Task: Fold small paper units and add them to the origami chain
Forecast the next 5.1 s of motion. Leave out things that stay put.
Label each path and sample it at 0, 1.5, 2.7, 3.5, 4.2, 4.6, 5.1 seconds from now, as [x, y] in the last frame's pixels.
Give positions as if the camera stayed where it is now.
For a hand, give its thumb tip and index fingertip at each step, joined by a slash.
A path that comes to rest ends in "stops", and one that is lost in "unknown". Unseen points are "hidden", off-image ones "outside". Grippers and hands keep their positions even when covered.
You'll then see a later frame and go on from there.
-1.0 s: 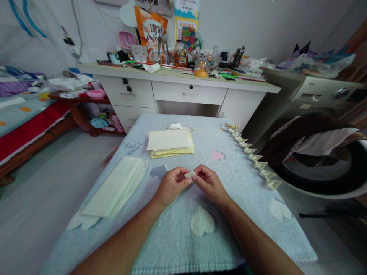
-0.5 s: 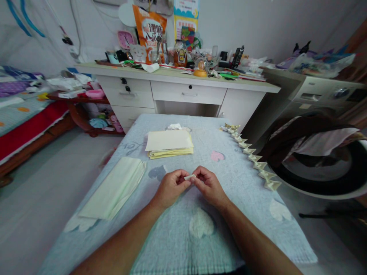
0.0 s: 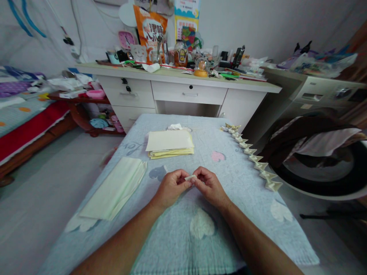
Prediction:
small folded paper unit: [190, 177] [190, 182] [189, 185] stops
left hand: [194, 182]/[190, 183] [189, 181]/[192, 180] [188, 186]/[189, 187] [187, 184]/[187, 188] stops
right hand: [191, 180]/[194, 181] [194, 184]/[191, 183] [192, 187]/[190, 189] [190, 185]/[190, 187] [191, 186]/[190, 187] [190, 183]/[189, 186] [192, 186]/[191, 185]

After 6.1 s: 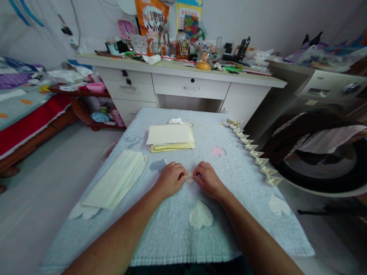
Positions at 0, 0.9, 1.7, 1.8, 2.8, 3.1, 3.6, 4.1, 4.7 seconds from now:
right hand: [194, 177]/[193, 178] [191, 174]/[194, 176] [189, 175]/[194, 175] [189, 175]/[194, 175] [194, 175]/[195, 173] [193, 176]/[195, 167] [196, 176]/[197, 168] [200, 177]/[197, 173] [195, 176]/[195, 176]

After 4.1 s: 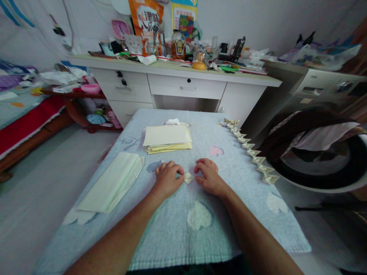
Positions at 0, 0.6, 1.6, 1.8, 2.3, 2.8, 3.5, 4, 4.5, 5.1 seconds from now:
left hand: [183, 176]/[183, 176] [183, 176]/[183, 176] [184, 177]/[187, 173] [185, 179]/[187, 175] [187, 173]/[189, 168] [190, 175]/[188, 173] [188, 173]/[187, 171] [182, 175]/[188, 175] [184, 180]/[187, 180] [186, 182]/[187, 182]
right hand: [198, 177]/[195, 173] [193, 176]/[193, 177] [189, 179]/[192, 174] [189, 179]/[192, 175] [189, 173]/[190, 172] [191, 172]/[194, 177] [190, 173]/[191, 174] [195, 176]/[190, 173] [194, 178]/[189, 178] [192, 180]/[191, 181]

